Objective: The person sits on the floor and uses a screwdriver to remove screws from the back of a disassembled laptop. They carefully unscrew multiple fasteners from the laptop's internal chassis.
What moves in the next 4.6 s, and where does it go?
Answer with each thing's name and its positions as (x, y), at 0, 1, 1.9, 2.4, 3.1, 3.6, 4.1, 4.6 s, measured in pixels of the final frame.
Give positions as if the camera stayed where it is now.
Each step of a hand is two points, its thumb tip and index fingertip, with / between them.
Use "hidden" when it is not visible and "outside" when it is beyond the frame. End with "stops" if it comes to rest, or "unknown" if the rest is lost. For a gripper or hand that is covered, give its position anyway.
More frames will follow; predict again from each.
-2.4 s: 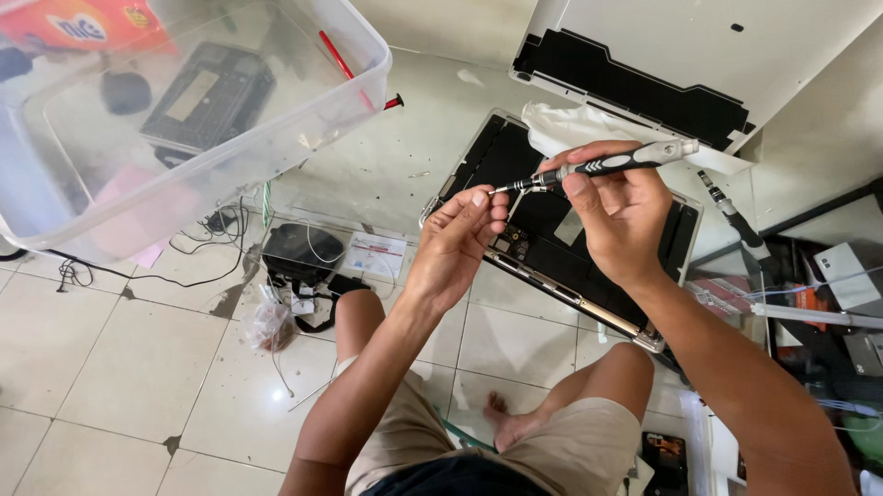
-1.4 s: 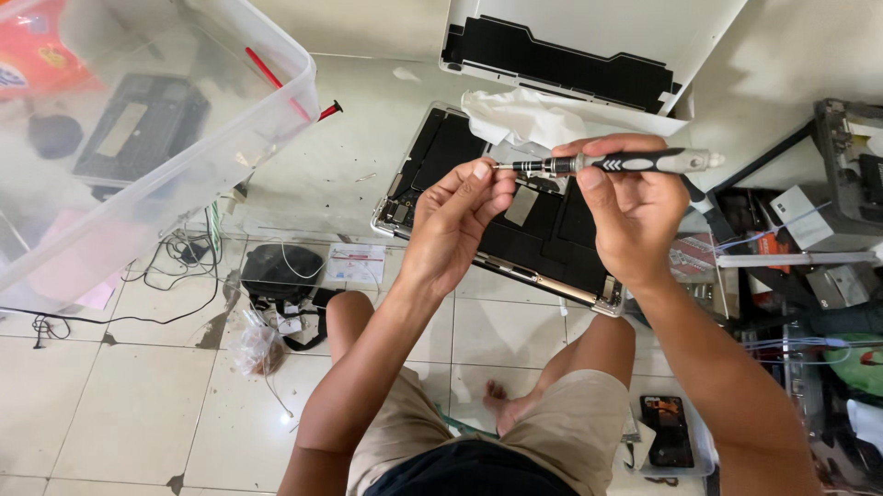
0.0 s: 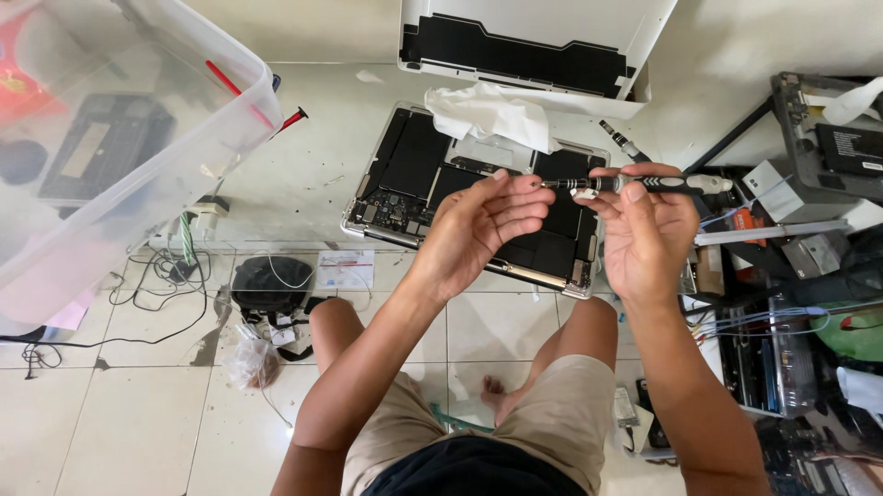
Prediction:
black and silver precision screwdriver: (637, 183) (663, 206) (651, 204) (617, 196) stops
left hand: (503, 176)/(539, 184) (556, 271)/(559, 247) (555, 268)/(559, 247) (554, 268)/(559, 249) (552, 271)/(558, 256) stops
right hand: (631, 190)/(633, 171) (630, 217)/(630, 215) (619, 216)/(619, 212) (583, 218)/(603, 209) (592, 219)/(590, 198) (598, 216)/(592, 194) (598, 220)/(596, 196) (592, 214)/(607, 187)

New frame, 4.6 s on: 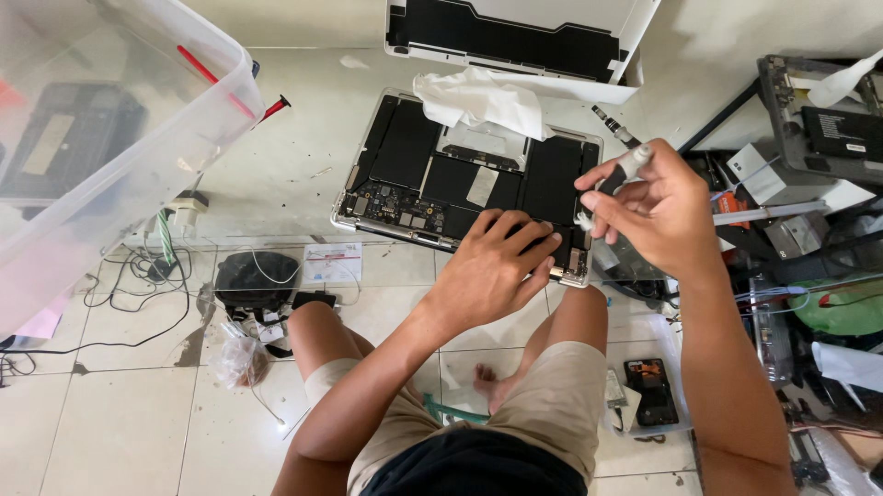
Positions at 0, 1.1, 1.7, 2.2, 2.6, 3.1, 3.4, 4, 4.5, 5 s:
left hand: (552, 261)/(553, 246) (550, 260)/(553, 249) (587, 229)/(582, 219) (576, 234)/(591, 212) (574, 229)/(585, 220) (556, 232)/(559, 226) (549, 242)/(546, 243) (539, 230)/(542, 241) stops
right hand: (591, 202)/(607, 175) (603, 202)/(623, 179) (591, 195)/(612, 169) (592, 193)/(612, 178) (610, 199)/(604, 180) (588, 182)/(593, 158) (603, 198)/(598, 179) (605, 200)/(596, 171) (598, 197)/(587, 176) (587, 204)/(600, 176)

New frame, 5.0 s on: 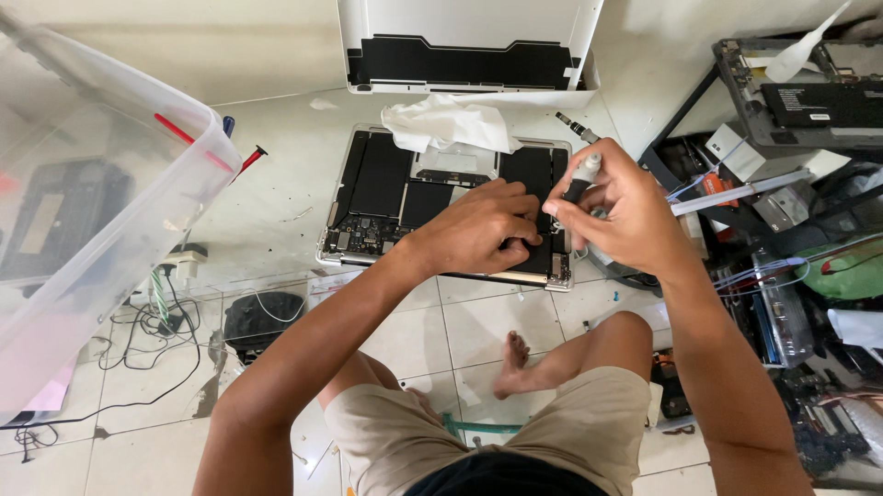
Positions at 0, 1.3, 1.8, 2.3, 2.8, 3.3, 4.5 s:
black and silver precision screwdriver: (575, 187) (572, 191) (588, 190) (595, 184) (598, 186) (588, 183) (568, 180)
right hand: (558, 211)/(565, 182) (549, 209)/(567, 182) (572, 205)/(589, 189) (577, 194)/(583, 181) (580, 204)/(582, 184) (573, 199)/(571, 183) (562, 199)/(568, 178)

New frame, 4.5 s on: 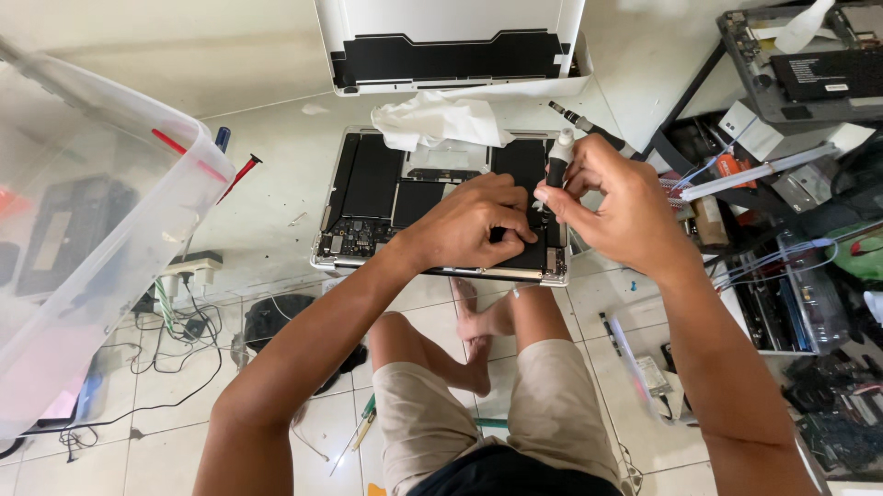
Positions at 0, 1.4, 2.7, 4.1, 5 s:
black and silver precision screwdriver: (555, 171) (550, 182) (573, 180) (573, 174) (560, 169)
left hand: (519, 230)/(522, 244) (544, 223)/(539, 218) (518, 221)/(539, 223) (535, 255)/(531, 238) (528, 264)/(532, 243)
right hand: (550, 191)/(554, 169) (536, 198)/(560, 171) (546, 183)/(573, 173) (576, 190)/(565, 169) (552, 196)/(578, 179)

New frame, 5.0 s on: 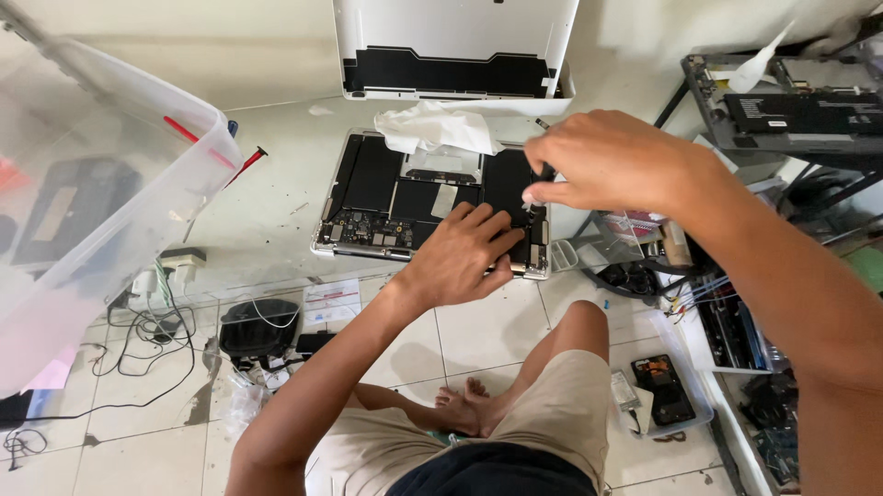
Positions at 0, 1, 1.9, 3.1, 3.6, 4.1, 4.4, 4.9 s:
black and silver precision screwdriver: (544, 174) (550, 173) (542, 175) (545, 179) (552, 177) (578, 170) (600, 165) (610, 187)
left hand: (512, 258)/(516, 241) (507, 259)/(518, 239) (505, 258)/(517, 240) (503, 253)/(513, 241) (499, 244)/(511, 230) (496, 246)/(509, 235) (498, 237)/(506, 225) (519, 234)/(517, 233)
right hand: (536, 196)/(558, 184) (538, 193)/(557, 183) (526, 192)/(560, 189) (533, 194)/(557, 185) (535, 199)/(566, 194) (575, 182)/(586, 179) (601, 167)/(605, 153) (632, 176)/(631, 177)

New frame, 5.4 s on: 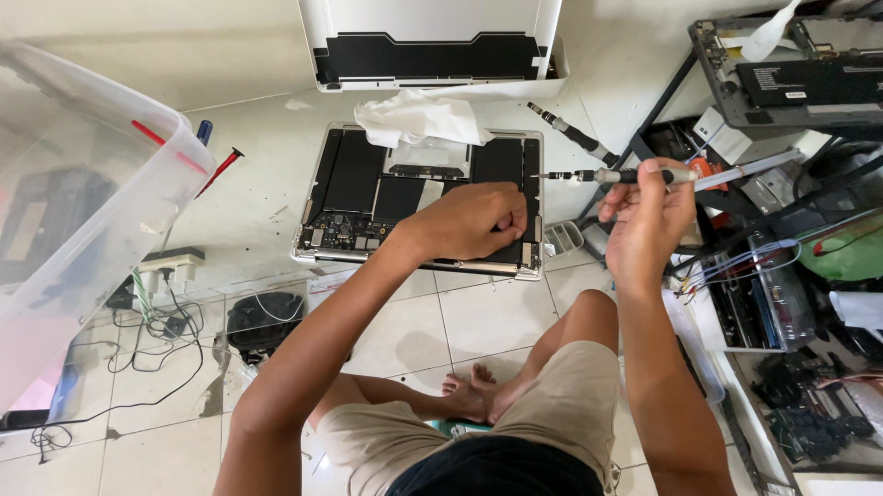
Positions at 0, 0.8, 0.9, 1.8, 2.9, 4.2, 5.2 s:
black and silver precision screwdriver: (618, 176) (589, 180) (587, 180) (539, 178) (546, 182) (555, 150) (391, 157)
left hand: (513, 234)/(514, 235) (502, 222)/(523, 221) (503, 222)/(522, 221) (500, 221)/(518, 221) (505, 223)/(518, 222) (430, 211)/(443, 201) (291, 255)/(310, 218)
right hand: (651, 162)/(649, 166) (589, 161)/(591, 169) (587, 161)/(590, 168) (509, 188)/(542, 182) (548, 187)/(534, 168) (554, 158)/(556, 140) (393, 158)/(390, 150)

